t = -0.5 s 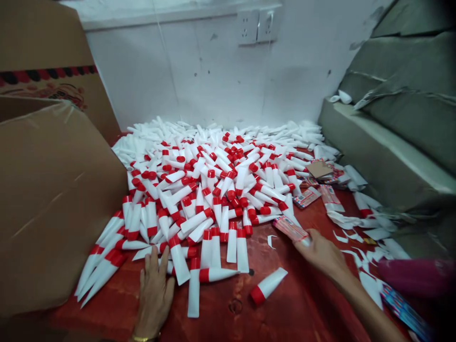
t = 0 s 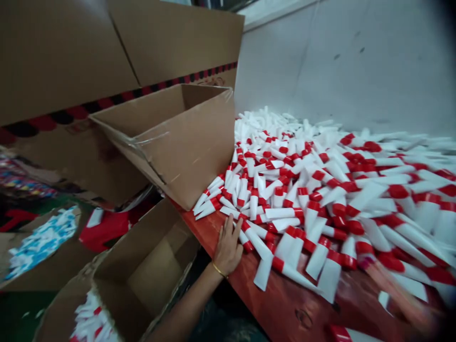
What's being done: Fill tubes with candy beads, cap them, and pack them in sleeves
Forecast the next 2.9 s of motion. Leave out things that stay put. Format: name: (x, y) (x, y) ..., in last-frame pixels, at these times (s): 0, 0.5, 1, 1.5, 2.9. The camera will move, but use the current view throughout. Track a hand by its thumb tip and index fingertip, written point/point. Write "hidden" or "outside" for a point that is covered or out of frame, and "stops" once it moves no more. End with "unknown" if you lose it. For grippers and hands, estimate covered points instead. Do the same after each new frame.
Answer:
stack of pink printed sleeves: (342, 289) (227, 259) (233, 241) (215, 240) (212, 253)
left hand: (237, 246)/(242, 219) (228, 248)/(226, 226) (228, 241)/(229, 226) (220, 235)/(227, 233) (226, 257)/(227, 247)

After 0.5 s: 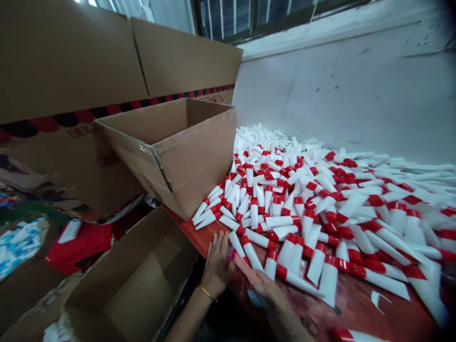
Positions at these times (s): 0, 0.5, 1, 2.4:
stack of pink printed sleeves: (242, 265) (242, 249) (224, 249) (220, 263)
left hand: (230, 259)/(227, 236) (231, 251)/(230, 235) (225, 245)/(230, 242) (230, 268)/(230, 258)
right hand: (251, 283)/(244, 283) (248, 262)/(251, 251) (230, 267)/(237, 245) (233, 242)/(235, 243)

